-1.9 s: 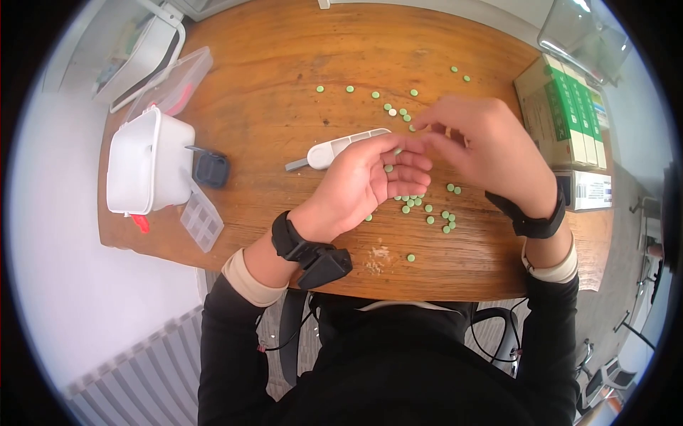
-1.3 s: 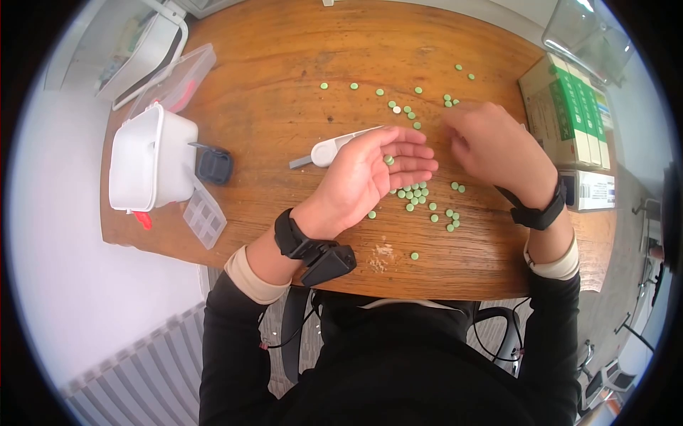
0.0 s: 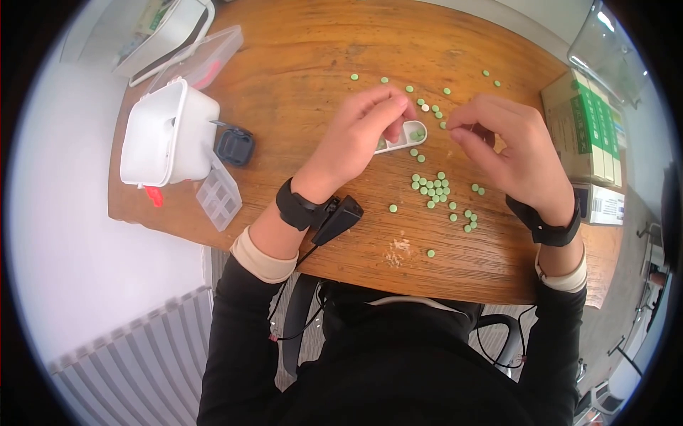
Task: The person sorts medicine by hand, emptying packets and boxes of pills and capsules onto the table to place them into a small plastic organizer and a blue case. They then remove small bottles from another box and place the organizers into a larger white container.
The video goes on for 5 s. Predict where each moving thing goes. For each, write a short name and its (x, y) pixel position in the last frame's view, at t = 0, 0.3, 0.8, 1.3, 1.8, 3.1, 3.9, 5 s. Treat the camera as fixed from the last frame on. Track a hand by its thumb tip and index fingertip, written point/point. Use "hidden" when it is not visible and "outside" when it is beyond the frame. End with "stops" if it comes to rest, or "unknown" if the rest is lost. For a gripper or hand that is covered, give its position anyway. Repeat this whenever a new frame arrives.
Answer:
round green pill: hidden hidden hidden hidden (453, 151) (416, 148) (413, 155) hidden
left hand: (399, 97)/(412, 120) (392, 94)/(405, 117) (433, 162)/(434, 157) (436, 159)/(438, 156) (412, 108)/(442, 133) (402, 102)/(440, 124) (399, 94)/(441, 117) (387, 99)/(416, 103)
right hand: (461, 134)/(458, 127) (474, 130)/(472, 122) (453, 180)/(443, 172) (457, 184)/(446, 173) (459, 158)/(457, 147) (475, 167)/(478, 152) (453, 146)/(448, 134) (454, 144)/(450, 135)

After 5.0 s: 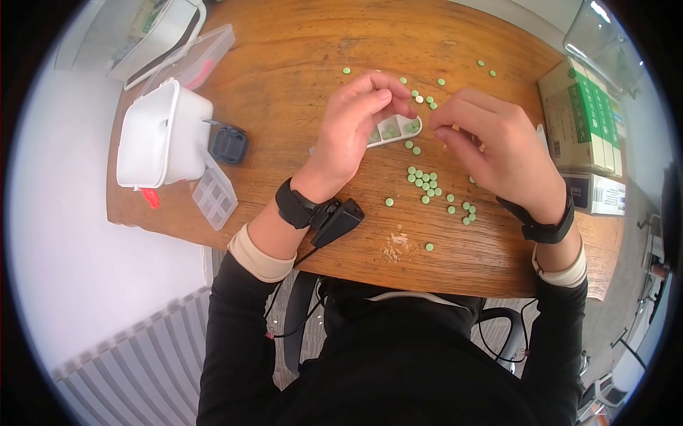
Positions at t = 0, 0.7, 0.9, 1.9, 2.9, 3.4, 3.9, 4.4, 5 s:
white three-compartment pill tray: (384, 132) (384, 132) (383, 132) (402, 122) (378, 129) (379, 134) (382, 123) (218, 151) (119, 158)
white pill case sleeve: (542, 136) (542, 136) (542, 136) (486, 139) (432, 137) (427, 141) (431, 125) (246, 110) (130, 128)
left hand: (378, 90)/(408, 94) (381, 123)/(375, 96) (360, 155)/(353, 124) (371, 139)/(377, 108) (363, 66)/(411, 116) (366, 73)/(413, 115) (405, 119)/(413, 109) (229, 145)/(245, 103) (122, 152)/(125, 132)
right hand: (448, 134)/(443, 125) (515, 85)/(512, 73) (538, 103)/(538, 91) (499, 166)/(497, 133) (428, 162)/(427, 116) (422, 167)/(421, 119) (443, 150)/(443, 99) (482, 112)/(468, 105) (484, 109)/(476, 116)

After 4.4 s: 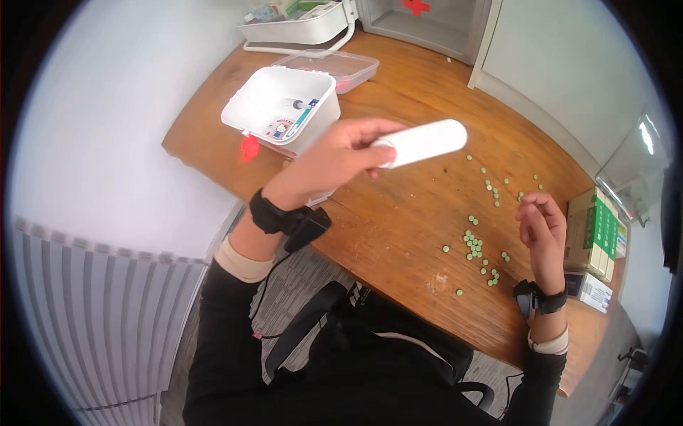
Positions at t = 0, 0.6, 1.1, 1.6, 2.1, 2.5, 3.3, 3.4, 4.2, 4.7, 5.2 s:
white three-compartment pill tray: (384, 152) (277, 99) (244, 99) (261, 101) hidden hidden hidden hidden hidden hidden hidden
white pill case sleeve: (425, 142) (313, 88) (266, 104) (279, 106) (284, 111) (284, 111) hidden hidden hidden hidden hidden
left hand: (396, 154)/(408, 135) (281, 97)/(288, 85) (246, 95)/(256, 91) (259, 101)/(270, 95) (275, 103)/(282, 102) (267, 65)/(276, 67) (490, 313)/(496, 303) (501, 324)/(500, 316) (479, 424)/(470, 418) (491, 412)/(475, 420) (453, 403)/(464, 397)
right hand: (530, 207)/(523, 200) (531, 205)/(525, 208) (527, 205)/(522, 210) (520, 208)/(515, 212) (522, 207)/(517, 211) (530, 205)/(524, 210) (661, 199)/(652, 182) unknown

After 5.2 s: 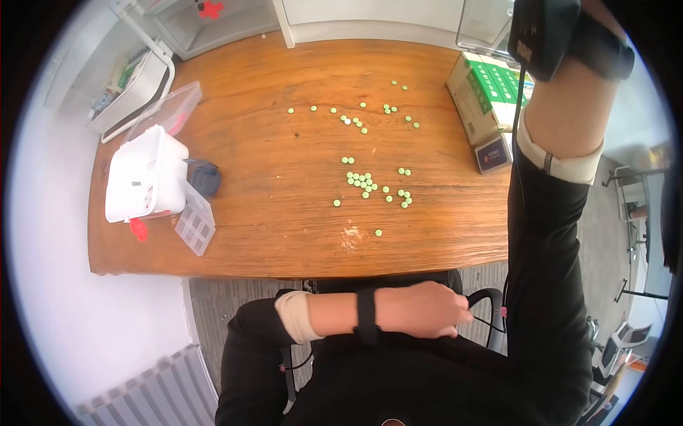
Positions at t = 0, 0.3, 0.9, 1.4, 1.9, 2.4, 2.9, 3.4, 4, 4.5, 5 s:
round green pill: (290, 110) (290, 110) (290, 110) (290, 110) (308, 111) (326, 113) (317, 115) (307, 118) (311, 123) (300, 117) (314, 129)
round green pill: (314, 108) (314, 108) (314, 108) (314, 108) (314, 108) (314, 108) (314, 108) (314, 112) (314, 116) (314, 120) (314, 123)
left hand: (452, 334)/(459, 321) (375, 153)/(379, 164) (288, 81)/(293, 92) (304, 97)/(302, 100) (312, 106)/(310, 100) (316, 114)/(315, 107) (320, 118)/(319, 117) (290, 89)/(318, 91) (295, 91)/(323, 96) (296, 91)/(315, 103) (300, 92)/(321, 96)

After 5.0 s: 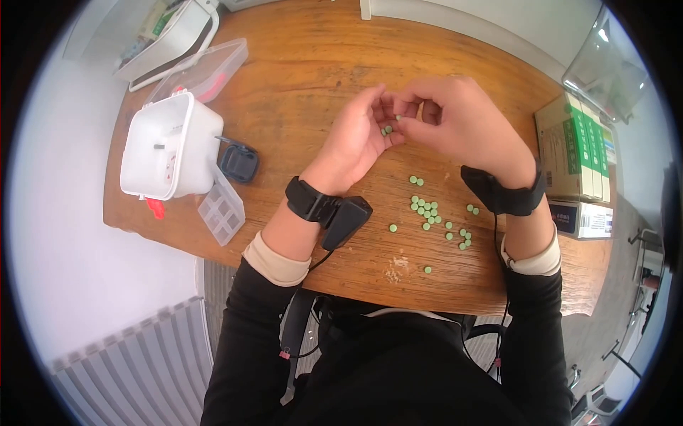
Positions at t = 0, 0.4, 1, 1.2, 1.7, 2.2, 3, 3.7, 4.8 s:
clear plastic pill organizer: (222, 208) (222, 208) (222, 208) (223, 210) (226, 217) (321, 160) (347, 145) stops
left hand: (378, 84)/(403, 96) (318, 57)/(333, 80) (346, 82)/(335, 88) (261, 102)/(253, 102) (217, 195)/(222, 183) (296, 125)/(289, 120) (317, 106)/(334, 121) (321, 116)/(340, 132) (402, 100)/(432, 113)
right hand: (413, 120)/(407, 112) (419, 100)/(416, 94) (416, 111)/(417, 103) (420, 111)/(421, 103) (415, 127)/(415, 113) (424, 130)/(422, 114) (414, 127)/(414, 111) (424, 121)/(426, 106) (464, 119)/(462, 114)

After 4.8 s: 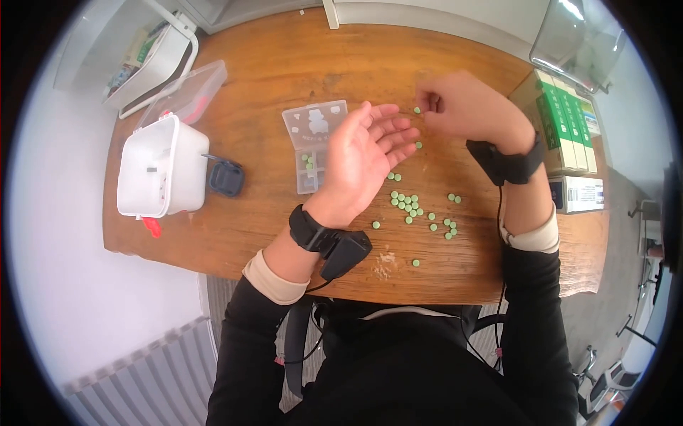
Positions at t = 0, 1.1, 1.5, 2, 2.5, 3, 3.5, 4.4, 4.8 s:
round green pill: hidden hidden (407, 149) (399, 162) (399, 162) hidden hidden hidden hidden
left hand: (365, 100)/(399, 108) (366, 105)/(408, 117) (374, 107)/(417, 123) (377, 113)/(413, 130) (377, 110)/(415, 123) (293, 84)/(313, 105) (334, 112)/(343, 131) (377, 121)/(369, 144) (386, 176)/(387, 166)
right hand: (432, 111)/(430, 105) (457, 132)/(459, 130) (421, 148)/(420, 136) (458, 121)/(461, 116) (434, 128)/(429, 121) (417, 122)/(416, 116) (419, 113)/(421, 109) (428, 143)/(423, 132) (429, 140)/(425, 134)

